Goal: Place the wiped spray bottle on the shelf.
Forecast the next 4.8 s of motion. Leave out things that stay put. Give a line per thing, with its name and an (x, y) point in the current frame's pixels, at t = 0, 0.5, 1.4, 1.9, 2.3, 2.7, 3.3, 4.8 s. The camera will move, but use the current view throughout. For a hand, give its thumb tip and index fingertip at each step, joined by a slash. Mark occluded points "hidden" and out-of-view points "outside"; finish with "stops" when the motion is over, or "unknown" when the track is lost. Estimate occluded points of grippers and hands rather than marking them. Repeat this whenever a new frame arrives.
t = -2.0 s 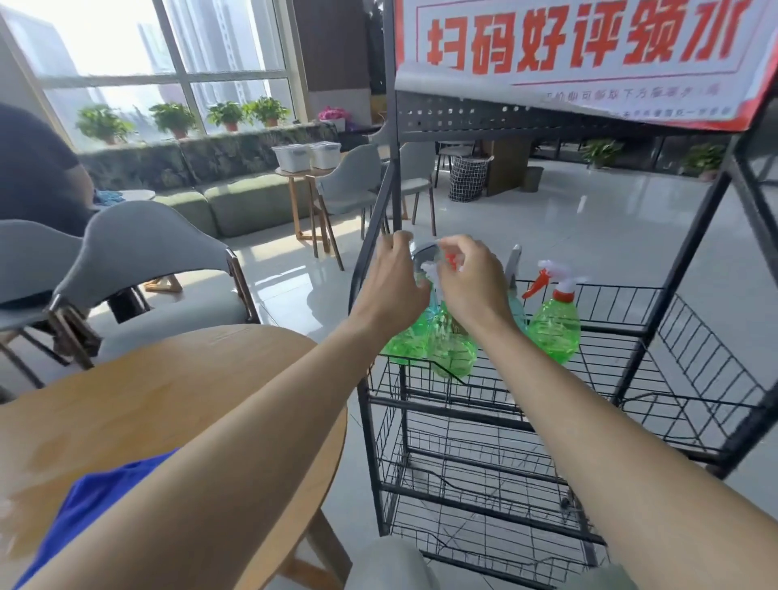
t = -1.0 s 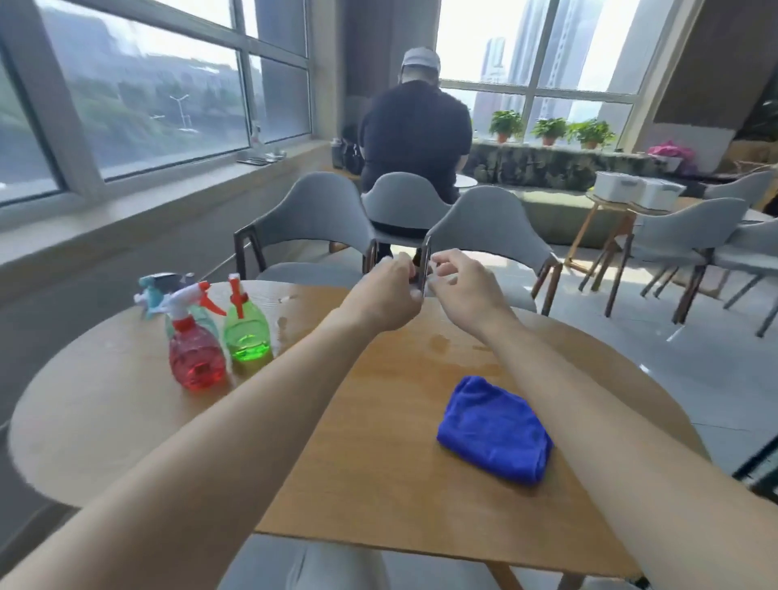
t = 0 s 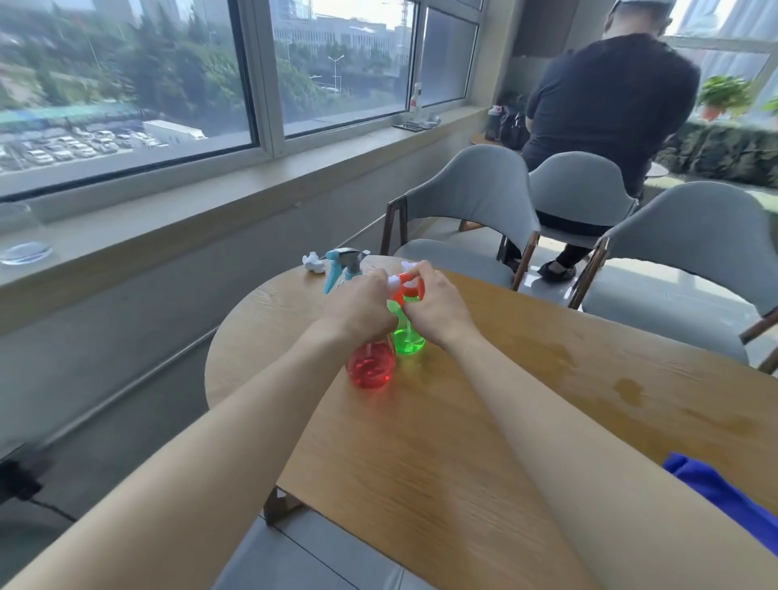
red spray bottle with white head: (372, 350) (439, 352) outside hidden hidden hidden hidden hidden
green spray bottle with orange collar: (408, 326) (470, 351) outside hidden hidden hidden hidden hidden
left hand: (376, 313)/(379, 296) (445, 296)/(440, 279) outside unknown
right hand: (407, 304)/(403, 283) (482, 297)/(481, 273) outside unknown

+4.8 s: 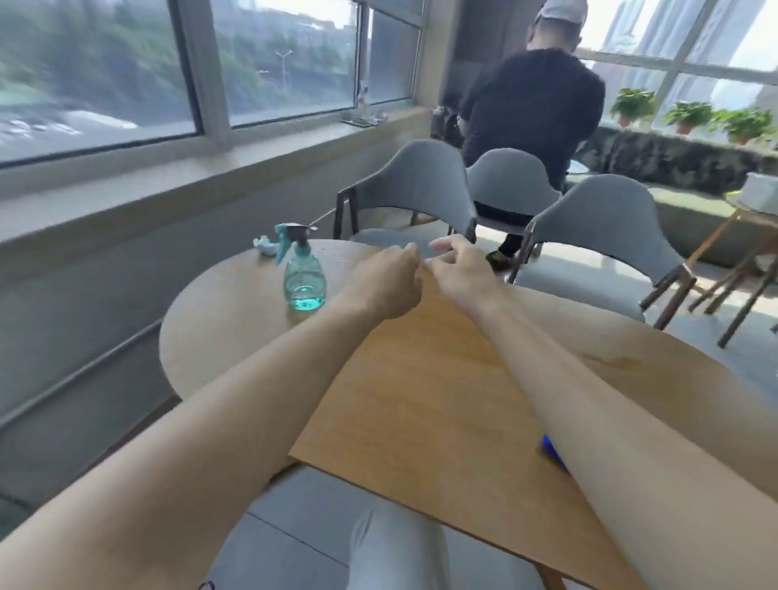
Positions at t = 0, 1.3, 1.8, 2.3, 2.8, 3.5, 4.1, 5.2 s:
teal spray bottle with blue trigger: (304, 275) (357, 293) (597, 312) outside outside outside hidden hidden
left hand: (411, 272)/(409, 265) (351, 227)/(359, 218) (604, 195)/(601, 188) outside unknown
right hand: (427, 258)/(429, 247) (382, 253)/(395, 228) (591, 250)/(608, 238) outside unknown

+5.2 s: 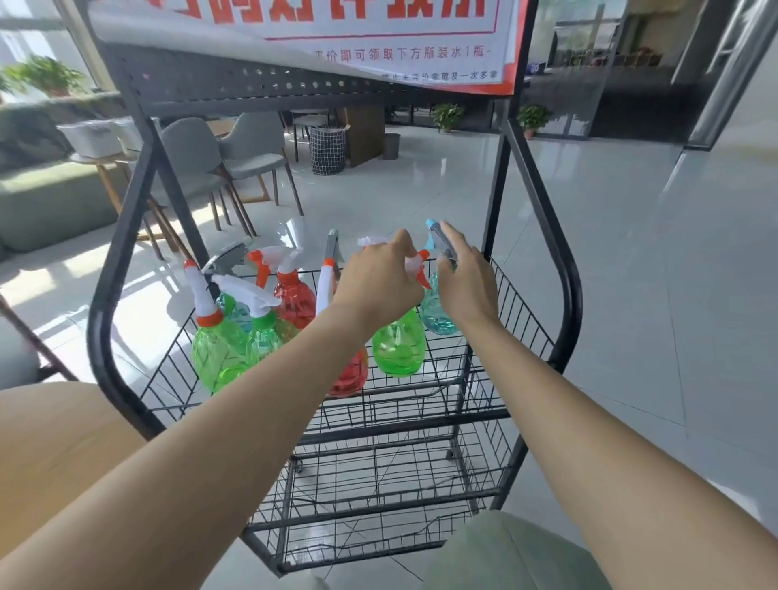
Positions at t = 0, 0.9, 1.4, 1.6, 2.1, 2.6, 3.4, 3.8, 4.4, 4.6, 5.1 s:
teal spray bottle with blue trigger: (439, 302) (435, 297) (429, 281) (425, 272) stops
teal spray bottle with gray head: (233, 298) (233, 298) (233, 298) (233, 298) (233, 298) (237, 308) (239, 309) (240, 310) (224, 279) stops
red spray bottle with white head: (293, 296) (293, 296) (293, 296) (293, 296) (293, 296) (285, 296) (277, 298) (267, 304) stops
left hand: (408, 268)/(408, 255) (414, 261)/(406, 254) (353, 237)/(357, 219) (308, 262)/(305, 246) (226, 246)/(219, 222) (223, 241)/(215, 247) (214, 251)/(218, 246) (217, 252)/(218, 245) (281, 225)/(267, 212) (286, 256)/(289, 235) (287, 262)/(280, 243)
right hand: (448, 253)/(446, 219) (443, 273)/(431, 232) (379, 245)/(386, 231) (377, 264)/(377, 281) (262, 258)/(252, 234) (282, 255)/(259, 236) (269, 246)/(280, 238) (280, 276)/(283, 269) (283, 241)/(293, 226) (316, 255)/(309, 243) (333, 260)/(328, 242)

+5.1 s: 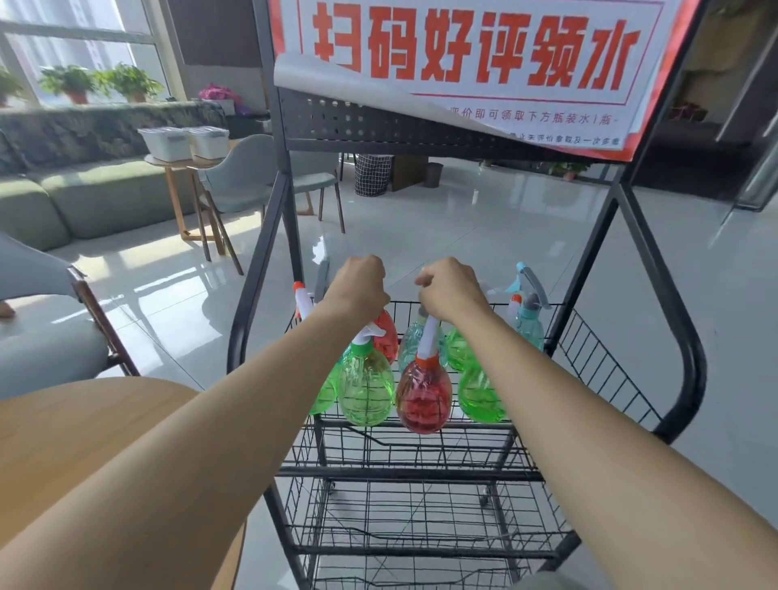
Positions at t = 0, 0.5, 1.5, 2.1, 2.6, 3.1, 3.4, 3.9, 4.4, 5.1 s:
green spray bottle with orange collar: (483, 387) (483, 387) (483, 387) (483, 387) (501, 384) (505, 397) (505, 399) (502, 387) stops
green spray bottle with orange nozzle: (325, 389) (325, 389) (325, 389) (325, 389) (325, 389) (325, 389) (325, 389) (325, 389) (325, 389) (307, 400)
green spray bottle with orange trigger: (459, 348) (459, 348) (482, 338) stops
left hand: (382, 293)/(375, 274) (394, 287)/(380, 266) (425, 282)/(433, 265) (435, 278)/(431, 259) (444, 303)/(424, 274) (446, 326)/(430, 308) (453, 310)/(424, 301) (366, 310)/(342, 305) (365, 326)/(378, 328) (313, 333)/(315, 295)
right hand: (430, 297)/(423, 279) (425, 288)/(417, 272) (490, 265)/(497, 268) (477, 291)/(478, 271) (488, 330)/(520, 288) (496, 334)/(503, 318) (500, 335)/(511, 316) (445, 311)/(452, 289) (384, 344)/(366, 316) (359, 340)/(357, 311)

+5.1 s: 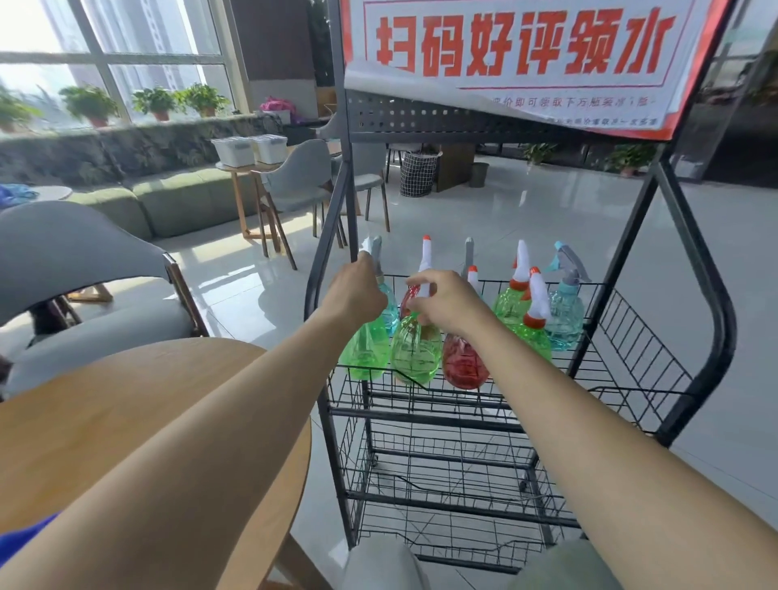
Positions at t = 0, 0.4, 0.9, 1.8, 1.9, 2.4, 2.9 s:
green spray bottle with orange nozzle: (366, 341) (367, 341) (372, 339) (368, 316) stops
pale green spray bottle with green collar: (416, 344) (417, 343) (421, 339) (421, 299) stops
left hand: (369, 296)/(371, 265) (367, 305)/(368, 265) (380, 292)/(369, 260) (520, 247)/(517, 249) (533, 251)/(532, 252) (530, 252)/(526, 253) (541, 245)/(530, 246)
right hand: (408, 301)/(406, 279) (408, 300)/(406, 282) (412, 290)/(411, 278) (563, 267)/(560, 256) (574, 274)/(565, 258) (571, 278)/(572, 265) (581, 284)/(577, 272)

